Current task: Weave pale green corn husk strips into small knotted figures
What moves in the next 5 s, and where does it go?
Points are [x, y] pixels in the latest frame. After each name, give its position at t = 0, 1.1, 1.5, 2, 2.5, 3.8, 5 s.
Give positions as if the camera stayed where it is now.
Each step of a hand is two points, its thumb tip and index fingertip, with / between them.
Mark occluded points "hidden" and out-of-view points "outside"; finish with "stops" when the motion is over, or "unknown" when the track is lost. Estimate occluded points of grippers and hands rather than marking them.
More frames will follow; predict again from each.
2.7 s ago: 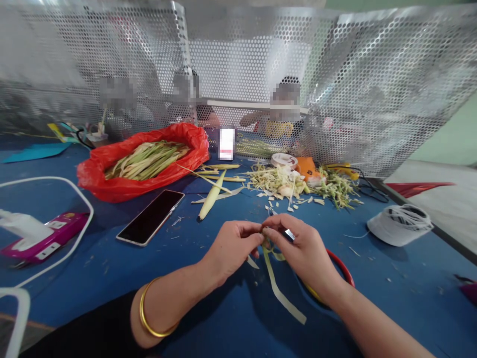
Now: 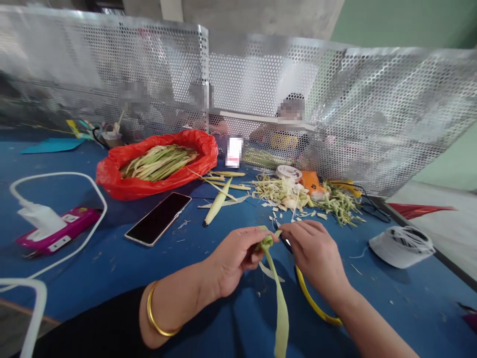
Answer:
knotted pale green corn husk strips: [267, 242] [266, 224] [262, 227] [264, 230] [263, 231] [276, 252] [267, 235]
left hand: [271, 230]/[277, 240] [274, 231]/[273, 226] [265, 226]/[264, 222] [264, 218]/[271, 224] [268, 228]/[265, 222] [283, 242]/[287, 260] [274, 234]/[267, 229]
right hand: [287, 231]/[278, 235] [259, 245]/[255, 259] [258, 271]/[255, 284] [278, 235]/[275, 237] [273, 242]/[273, 254] [275, 229]/[274, 242] [269, 245]/[275, 262]

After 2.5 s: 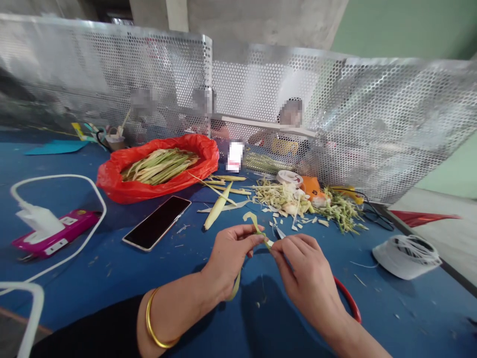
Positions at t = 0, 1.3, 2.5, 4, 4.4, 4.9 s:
knotted pale green corn husk strips: [263, 238] [277, 260] [268, 243] [265, 243] [269, 246] [265, 244]
left hand: [268, 235]/[266, 229] [284, 250]/[288, 269] [274, 242]/[267, 237] [274, 242]/[275, 247] [274, 239]/[280, 246] [272, 239]/[272, 244]
right hand: [274, 250]/[274, 263] [276, 237]/[275, 250] [269, 253]/[276, 271] [279, 239]/[273, 241] [273, 246]/[265, 251] [274, 244]/[268, 247]

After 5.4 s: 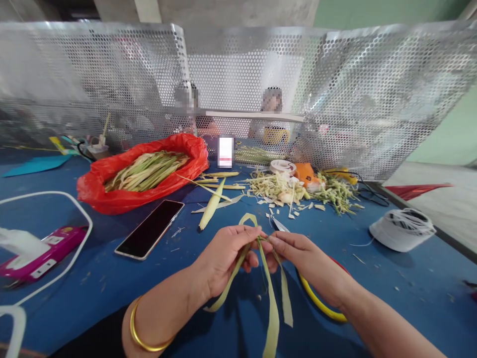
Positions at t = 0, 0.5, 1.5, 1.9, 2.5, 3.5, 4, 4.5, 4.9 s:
knotted pale green corn husk strips: [259, 239] [262, 245] [260, 233] [262, 238] [253, 232] [262, 236] [269, 257] [268, 252] [266, 243]
left hand: [261, 226]/[266, 240] [269, 241]/[264, 250] [263, 233]/[264, 236] [269, 239]/[265, 241] [257, 221]/[263, 230] [265, 238]/[264, 233] [281, 263]/[280, 269] [277, 255]/[273, 264] [268, 243]/[265, 246]
right hand: [265, 236]/[267, 258] [272, 239]/[277, 252] [267, 252]/[255, 253] [254, 274]/[246, 277] [273, 240]/[271, 236] [277, 240]/[269, 245] [264, 245]/[268, 252] [267, 235]/[267, 246] [276, 234]/[274, 242]

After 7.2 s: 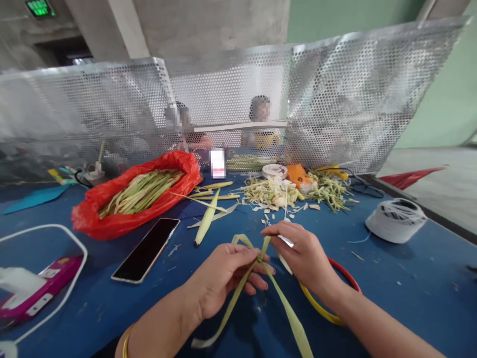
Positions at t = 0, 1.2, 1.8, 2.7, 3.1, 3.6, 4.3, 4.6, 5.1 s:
knotted pale green corn husk strips: [261, 259] [254, 259] [240, 256] [252, 256] [253, 250] [252, 255] [263, 267] [264, 268] [263, 260]
left hand: [261, 250]/[269, 261] [268, 266]/[269, 276] [249, 239]/[251, 247] [255, 242]/[256, 251] [251, 239]/[260, 248] [260, 250]/[263, 261] [269, 257]/[276, 277] [268, 255]/[276, 277] [264, 258]/[272, 268]
right hand: [272, 234]/[263, 237] [262, 252]/[258, 252] [250, 297]/[241, 292] [265, 244]/[266, 255] [254, 246]/[265, 261] [268, 254]/[258, 259] [266, 244]/[277, 264] stops

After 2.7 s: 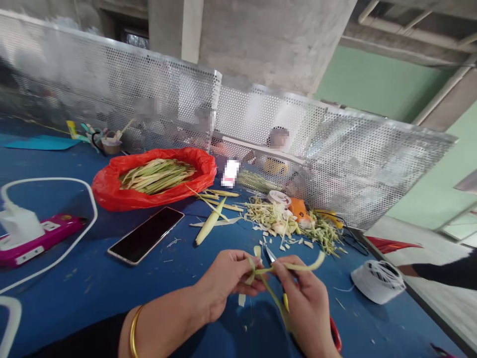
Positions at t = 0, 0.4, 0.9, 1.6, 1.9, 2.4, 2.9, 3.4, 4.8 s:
knotted pale green corn husk strips: [258, 271] [257, 266] [259, 270] [268, 285] [268, 286] [265, 278] [267, 272] [266, 265] [259, 261]
left hand: [265, 259]/[262, 268] [260, 255]/[265, 266] [267, 267]/[267, 279] [278, 277]/[279, 297] [278, 275]/[279, 298] [270, 277]/[274, 289] [270, 281]/[267, 277] [266, 265]/[262, 265] [262, 261]/[257, 261]
right hand: [273, 263]/[270, 274] [259, 263]/[262, 280] [276, 274]/[265, 276] [273, 264]/[278, 286] [270, 263]/[276, 286] [270, 265]/[278, 286] [269, 265]/[274, 284] [264, 270]/[274, 285] [287, 266]/[289, 290]

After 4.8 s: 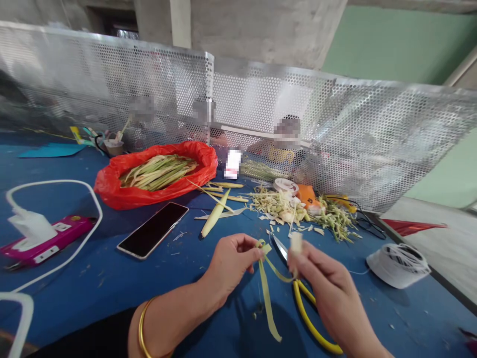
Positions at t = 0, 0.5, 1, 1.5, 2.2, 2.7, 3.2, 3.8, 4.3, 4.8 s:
knotted pale green corn husk strips: [264, 251] [267, 253] [269, 257] [274, 270] [287, 309] [274, 271] [270, 269] [272, 268] [255, 243] [258, 242]
left hand: [267, 250]/[263, 251] [267, 256]/[267, 255] [266, 262]/[269, 258] [267, 274]/[274, 279] [284, 322]/[285, 335] [279, 282]/[275, 281] [280, 267]/[272, 276] [281, 272]/[277, 274] [264, 242]/[260, 248] [268, 249]/[268, 244]
right hand: [293, 255]/[297, 278] [275, 264]/[293, 288] [271, 264]/[290, 290] [272, 258]/[273, 266] [305, 235]/[305, 244] [283, 256]/[280, 264] [281, 260]/[276, 266] [280, 258]/[275, 254] [293, 284]/[289, 283] [260, 274]/[270, 298]

